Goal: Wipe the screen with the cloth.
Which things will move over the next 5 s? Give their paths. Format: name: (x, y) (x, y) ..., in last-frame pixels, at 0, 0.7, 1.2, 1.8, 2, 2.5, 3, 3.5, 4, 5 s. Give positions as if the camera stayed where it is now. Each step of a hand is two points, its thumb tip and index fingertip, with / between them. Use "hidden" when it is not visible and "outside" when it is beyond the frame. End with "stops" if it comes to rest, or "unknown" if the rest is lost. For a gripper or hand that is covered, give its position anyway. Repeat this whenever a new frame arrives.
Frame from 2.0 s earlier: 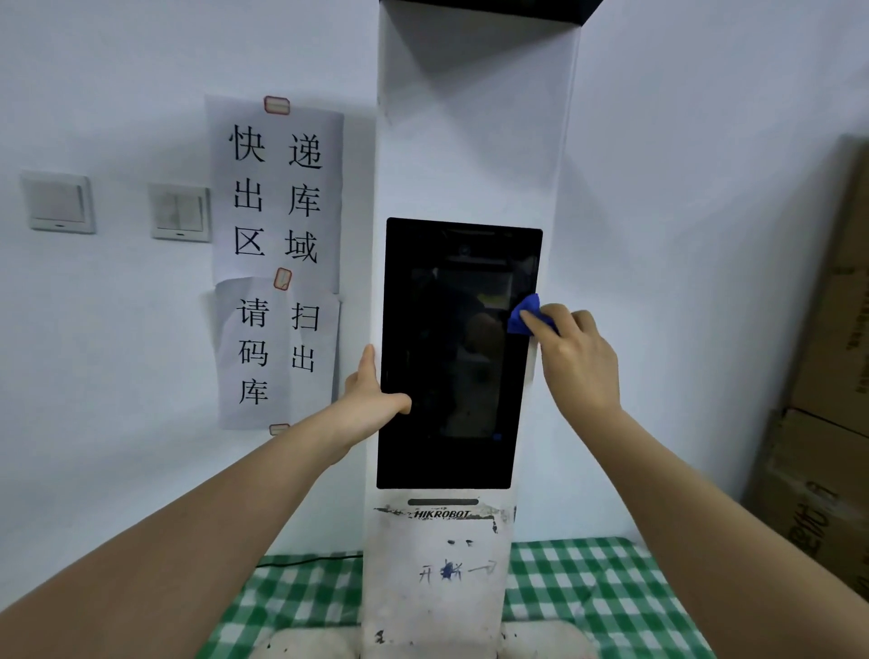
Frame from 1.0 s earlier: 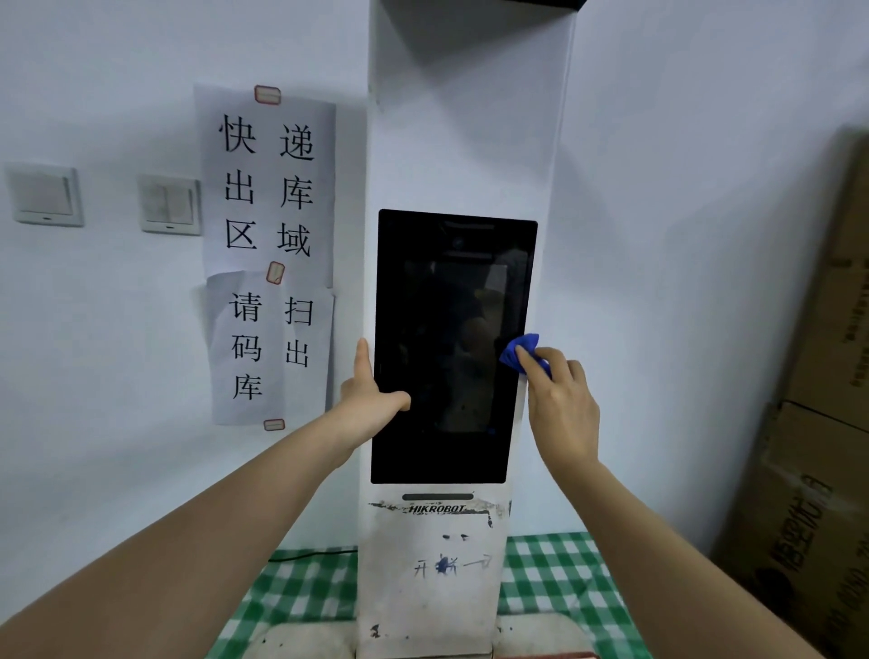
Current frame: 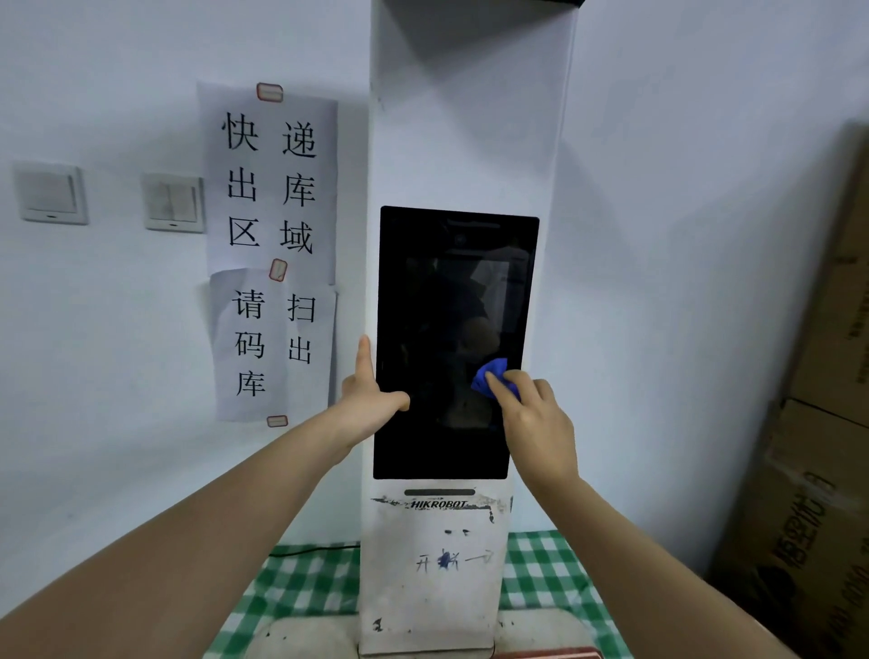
blue cloth: (492, 376) (492, 340) (473, 340) (453, 358) (448, 359) (439, 345) (416, 351) (405, 349) (389, 348) (373, 350)
left hand: (404, 400)/(366, 335) (407, 402)/(368, 335) (404, 404)/(366, 335) (399, 406)/(365, 338) (401, 408)/(366, 338) (400, 408)/(367, 338) (398, 412)/(366, 341) (391, 424)/(361, 359) (379, 429)/(370, 372) (367, 428)/(349, 391)
right hand: (526, 433)/(500, 381) (512, 392)/(499, 343) (495, 390)/(482, 340) (477, 405)/(460, 357) (477, 398)/(457, 355) (465, 386)/(449, 344) (448, 394)/(429, 350) (435, 392)/(417, 349) (424, 395)/(402, 348) (413, 402)/(387, 354)

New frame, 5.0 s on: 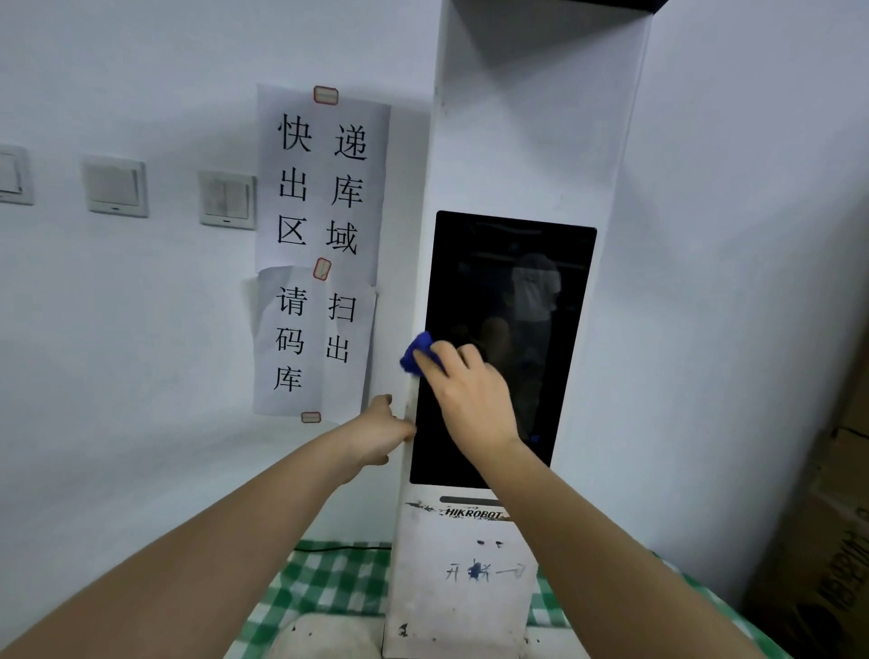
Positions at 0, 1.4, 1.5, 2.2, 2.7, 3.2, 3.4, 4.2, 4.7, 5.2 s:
blue cloth: (418, 353) (468, 365) (472, 373) (438, 411) (471, 382) (505, 375) (488, 421) (526, 405) (536, 420) (555, 416)
left hand: (409, 431)/(390, 392) (429, 441)/(407, 392) (435, 439)/(399, 384) (438, 444)/(400, 383) (438, 444)/(400, 382) (443, 444)/(401, 385) (448, 441)/(401, 384) (460, 432)/(403, 381) (456, 435)/(402, 381) (453, 438)/(401, 382)
right hand: (455, 408)/(432, 359) (499, 408)/(478, 364) (505, 416)/(483, 371) (472, 458)/(442, 416) (504, 417)/(482, 379) (543, 413)/(515, 371) (523, 450)/(495, 417) (568, 449)/(537, 405) (583, 461)/(547, 419) (591, 467)/(566, 417)

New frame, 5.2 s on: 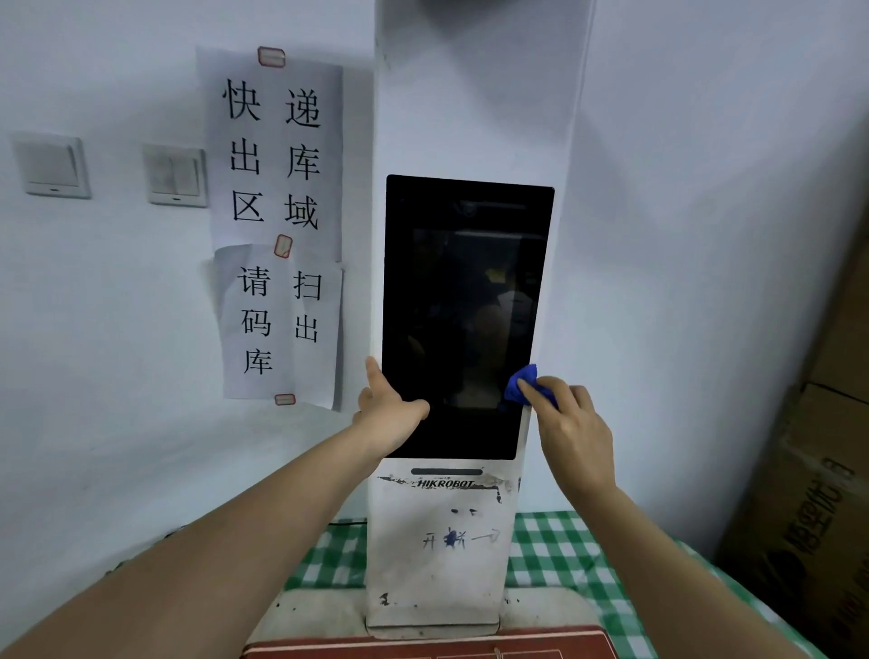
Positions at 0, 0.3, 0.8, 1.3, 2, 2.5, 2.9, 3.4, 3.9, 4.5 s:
blue cloth: (523, 383) (540, 357) (528, 396) (508, 413) (507, 370) (491, 368) (474, 377) (464, 370) (443, 377) (414, 407)
left hand: (418, 410)/(365, 357) (419, 411)/(367, 356) (417, 412)/(367, 357) (413, 432)/(368, 366) (417, 440)/(370, 370) (415, 437)/(369, 368) (413, 440)/(369, 368) (411, 440)/(371, 367) (407, 440)/(370, 367) (408, 448)/(371, 381)
right hand: (560, 432)/(533, 384) (553, 400)/(545, 355) (543, 448)/(533, 395) (533, 475)/(515, 416) (530, 418)/(513, 375) (510, 412)/(495, 368) (502, 422)/(480, 377) (497, 410)/(473, 368) (474, 415)/(451, 373) (454, 446)/(422, 404)

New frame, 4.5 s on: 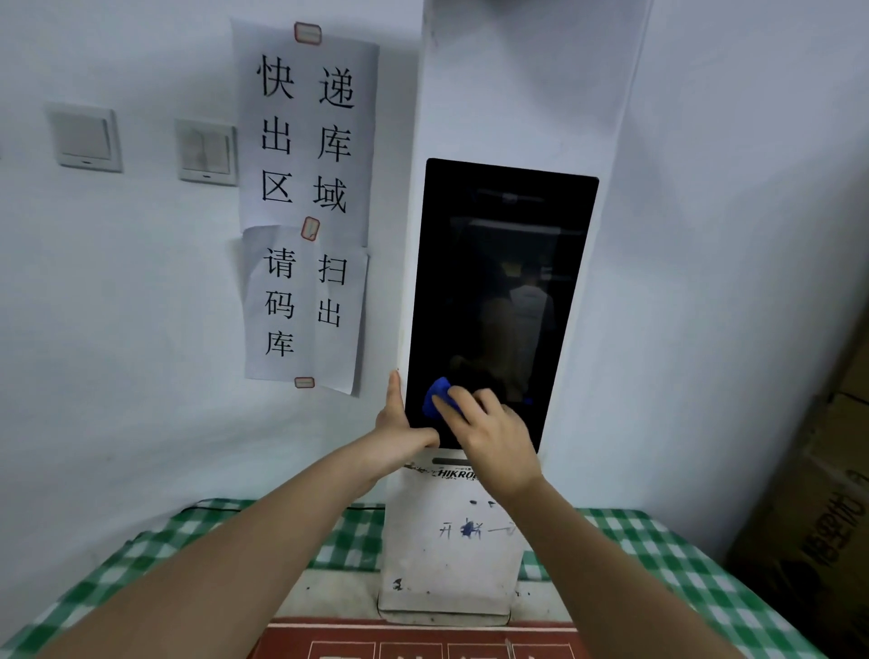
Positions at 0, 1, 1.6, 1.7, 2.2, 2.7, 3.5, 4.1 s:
blue cloth: (439, 397) (408, 400) (402, 382) (402, 374) (394, 367) (399, 412) (438, 402) (462, 414)
left hand: (434, 438)/(397, 369) (413, 450)/(396, 391) (407, 448)/(388, 413) (406, 448)/(381, 413) (407, 452)/(378, 414) (408, 453)/(375, 411) (419, 455)/(400, 418) (440, 456)/(390, 398)
right hand: (478, 438)/(448, 394) (451, 440)/(417, 398) (448, 439)/(416, 381) (451, 436)/(417, 376) (440, 417)/(409, 371) (443, 458)/(411, 411) (479, 448)/(445, 403) (508, 437)/(471, 403)

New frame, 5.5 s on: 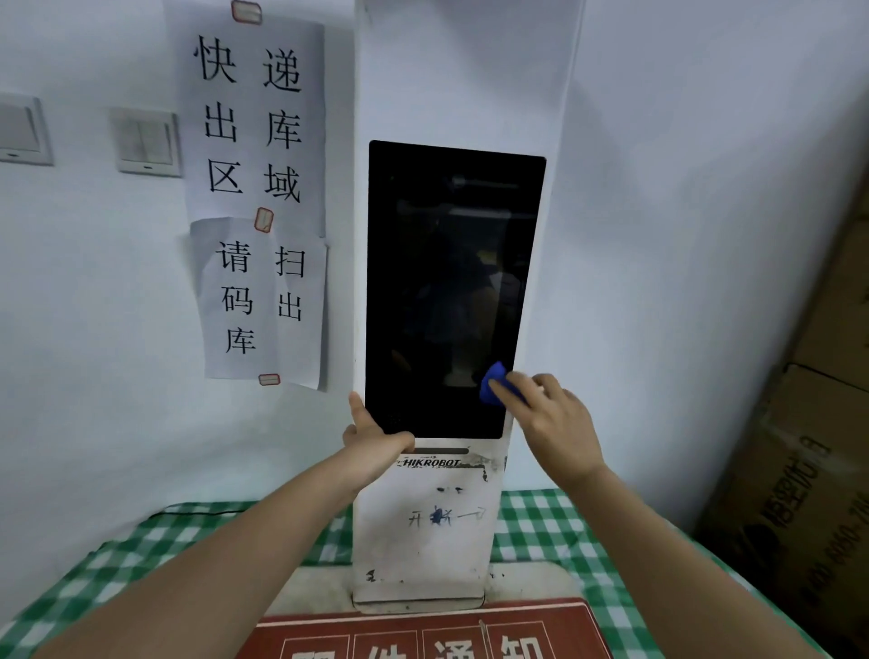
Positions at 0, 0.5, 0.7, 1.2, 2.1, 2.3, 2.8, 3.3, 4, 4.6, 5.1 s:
blue cloth: (494, 382) (513, 380) (507, 409) (511, 434) (503, 400) (481, 437) (464, 447) (444, 439) (450, 397) (416, 425) (396, 437)
left hand: (406, 446)/(350, 393) (409, 447)/(352, 392) (409, 445)/(351, 391) (412, 444)/(354, 392) (411, 447)/(355, 392) (409, 448)/(353, 391) (409, 450)/(353, 392) (403, 450)/(350, 393) (402, 451)/(350, 391) (396, 458)/(350, 394) (385, 460)/(354, 396)
right hand: (542, 416)/(506, 379) (554, 417)/(522, 378) (548, 451)/(515, 409) (550, 481)/(521, 435) (518, 448)/(507, 396) (517, 486)/(487, 435) (507, 491)/(471, 445) (482, 477)/(451, 434) (480, 445)/(454, 396) (454, 468)/(424, 423) (439, 513)/(407, 441)

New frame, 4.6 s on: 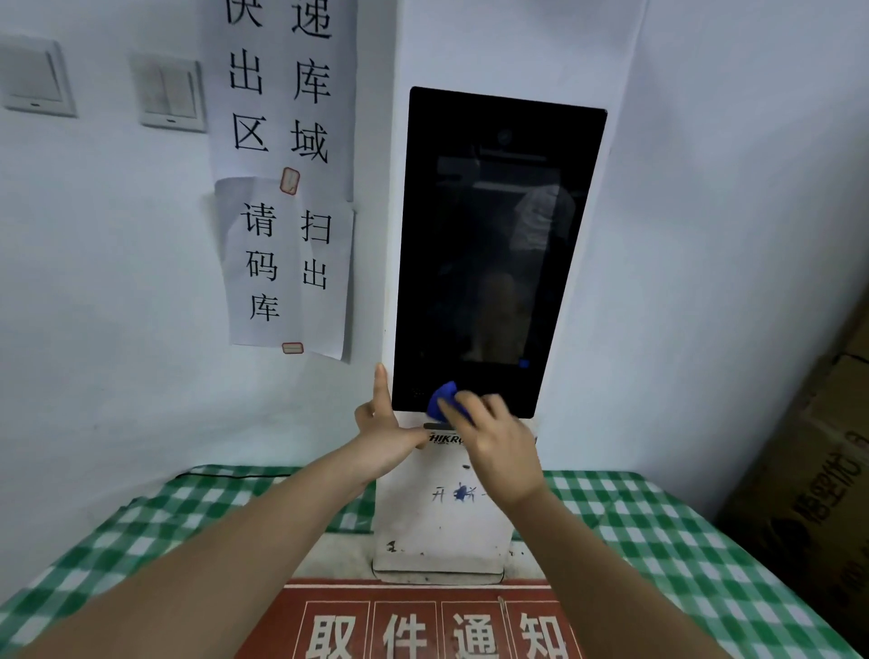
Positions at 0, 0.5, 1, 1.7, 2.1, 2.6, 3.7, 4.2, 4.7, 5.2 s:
blue cloth: (444, 401) (422, 412) (409, 414) (427, 359) (409, 388) (404, 391) (382, 396) (376, 388) (396, 379) (431, 372)
left hand: (424, 434)/(377, 366) (413, 435)/(381, 368) (403, 435)/(380, 368) (407, 434)/(382, 369) (403, 436)/(380, 371) (405, 437)/(380, 372) (383, 460)/(363, 426) (375, 455)/(350, 417) (387, 448)/(360, 408) (404, 447)/(371, 405)
right hand: (481, 446)/(452, 400) (465, 491)/(434, 417) (456, 473)/(421, 417) (465, 406)/(437, 359) (446, 430)/(419, 385) (442, 435)/(415, 390) (423, 440)/(392, 395) (417, 432)/(388, 390) (436, 429)/(408, 382) (471, 431)/(440, 379)

